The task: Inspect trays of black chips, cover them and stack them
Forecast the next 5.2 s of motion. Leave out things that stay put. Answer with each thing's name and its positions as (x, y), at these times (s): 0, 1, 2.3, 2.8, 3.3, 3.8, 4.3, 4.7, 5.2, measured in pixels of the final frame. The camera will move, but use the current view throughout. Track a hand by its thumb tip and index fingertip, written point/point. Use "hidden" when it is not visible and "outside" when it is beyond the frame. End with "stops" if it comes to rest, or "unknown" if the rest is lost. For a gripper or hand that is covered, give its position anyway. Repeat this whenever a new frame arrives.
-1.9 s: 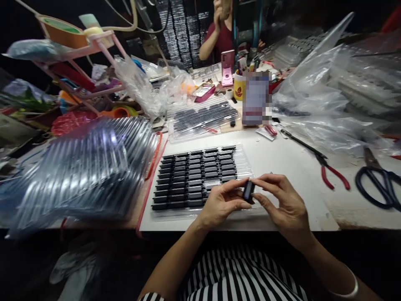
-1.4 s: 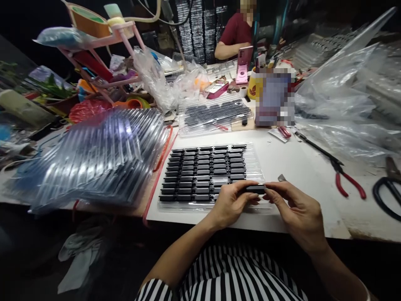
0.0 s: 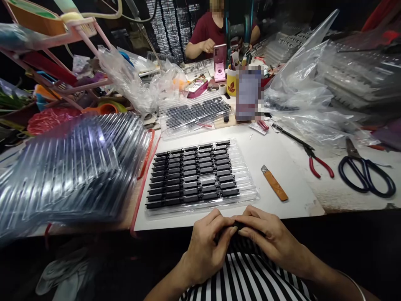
small black chip: (238, 226) (232, 172) hidden hidden hidden hidden hidden hidden hidden
clear tray of black chips: (197, 176) (197, 176) (201, 177) (211, 195) (208, 190) (208, 192) (210, 192) (217, 193) (212, 187)
left hand: (232, 231)/(239, 226) (156, 202)/(154, 190) (146, 191)/(148, 183) (154, 189)/(158, 180) (140, 194)/(144, 180) (141, 193)/(144, 179) (144, 190)/(146, 177) (142, 190)/(150, 179) (150, 178)/(156, 168)
right hand: (244, 230)/(229, 222) (238, 167)/(240, 168) (256, 177)/(248, 169) (262, 179)/(254, 167) (264, 180)/(257, 169) (267, 179)/(259, 170) (270, 180)/(260, 171) (266, 182)/(258, 171) (263, 178)/(250, 166)

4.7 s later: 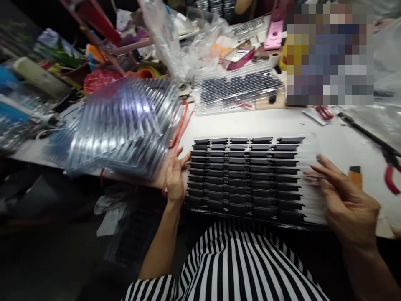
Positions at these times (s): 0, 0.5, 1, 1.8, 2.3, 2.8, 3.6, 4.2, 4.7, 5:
clear tray of black chips: (251, 178) (241, 172) (238, 163) (237, 163) (242, 164) stops
clear ribbed plastic cover: (122, 120) (122, 120) (122, 120) (122, 120) (122, 113) (234, 157) (236, 161) (238, 161) (240, 162) (246, 161)
left hand: (177, 157)/(183, 149) (185, 147)/(190, 140) (195, 146)/(196, 136) (139, 134)/(153, 125) (151, 141)/(149, 127) (182, 167)/(178, 155) (203, 147)/(199, 135) (236, 158)/(233, 135) (230, 169)/(227, 144) (224, 178)/(223, 148)
right hand: (321, 180)/(313, 165) (310, 175)/(295, 157) (291, 146)/(283, 132) (284, 164)/(286, 142) (285, 178)/(289, 153) (319, 165)/(305, 151) (304, 153)/(292, 139) (266, 160)/(264, 136) (269, 159)/(264, 139) (267, 160)/(263, 140)

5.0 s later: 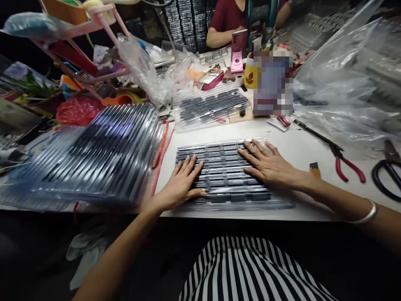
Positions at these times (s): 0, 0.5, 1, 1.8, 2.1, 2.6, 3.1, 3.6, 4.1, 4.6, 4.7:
clear tray of black chips: (226, 174) (226, 174) (223, 180) stops
clear ribbed plastic cover: (227, 171) (224, 173) (224, 177) (222, 172) (224, 181) stops
left hand: (207, 192)/(204, 162) (189, 176)/(188, 161) (181, 186)/(179, 170) (136, 183)/(152, 169) (170, 158)/(171, 167) (215, 173)/(210, 155) (213, 171)/(209, 153) (173, 182)/(172, 169) (173, 185)/(175, 172) stops
right hand: (244, 169)/(239, 150) (236, 194)/(225, 168) (267, 182)/(260, 166) (332, 180)/(302, 156) (271, 149)/(275, 145) (286, 162)/(285, 157) (240, 179)/(234, 153) (268, 166)/(273, 152) (274, 164)/(267, 156) (269, 146)/(266, 141) (269, 144)/(266, 139)

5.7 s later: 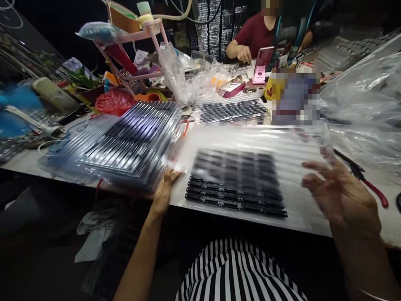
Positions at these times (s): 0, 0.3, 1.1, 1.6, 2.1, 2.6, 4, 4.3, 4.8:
clear tray of black chips: (235, 182) (235, 182) (235, 182) (235, 182) (235, 182) (235, 182) (235, 182) (237, 185) (242, 221)
clear ribbed plastic cover: (251, 159) (295, 141) (287, 145) (282, 130) (281, 121) (265, 100) (240, 180) (240, 184) (245, 219)
right hand: (328, 167)/(321, 153) (345, 180)/(345, 166) (372, 173)/(354, 153) (344, 168)/(339, 148) (352, 166)/(349, 150) (341, 167)/(350, 145) (245, 183)/(244, 157) (276, 181)/(270, 166) (314, 235)/(309, 210)

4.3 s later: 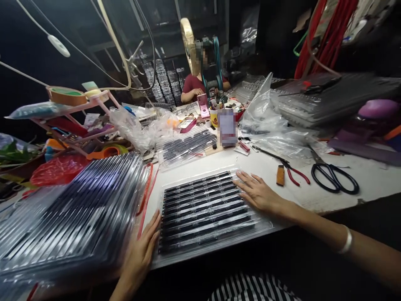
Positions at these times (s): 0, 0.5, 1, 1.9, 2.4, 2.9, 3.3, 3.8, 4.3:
clear tray of black chips: (208, 213) (220, 251) (195, 188) (206, 210) (206, 210) (206, 210) (206, 210) (199, 209) (253, 256)
clear ribbed plastic cover: (209, 211) (222, 247) (197, 186) (206, 207) (206, 207) (206, 207) (206, 207) (200, 207) (255, 253)
left hand: (161, 231)/(164, 210) (158, 272)/(163, 255) unknown
right hand: (237, 195)/(230, 182) (279, 232)/(263, 212) (244, 157)/(245, 161) (214, 204)/(205, 188) (214, 205)/(203, 193) (213, 205)/(203, 193) (218, 197)/(213, 184) (224, 198)/(221, 183) (315, 260)/(317, 233)

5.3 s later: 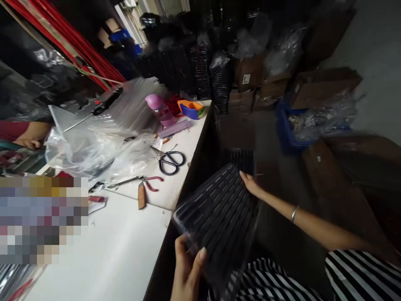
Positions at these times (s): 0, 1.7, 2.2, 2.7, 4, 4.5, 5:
clear tray of black chips: (221, 226) (235, 176) (234, 178) (235, 176) hidden hidden hidden
clear ribbed plastic cover: (222, 224) (235, 174) (234, 177) (235, 175) hidden hidden hidden
left hand: (203, 247)/(191, 237) (219, 194)/(220, 193) stops
right hand: (234, 177)/(235, 174) (227, 174)/(224, 165) (232, 159)/(231, 152) (232, 153)/(233, 146) unknown

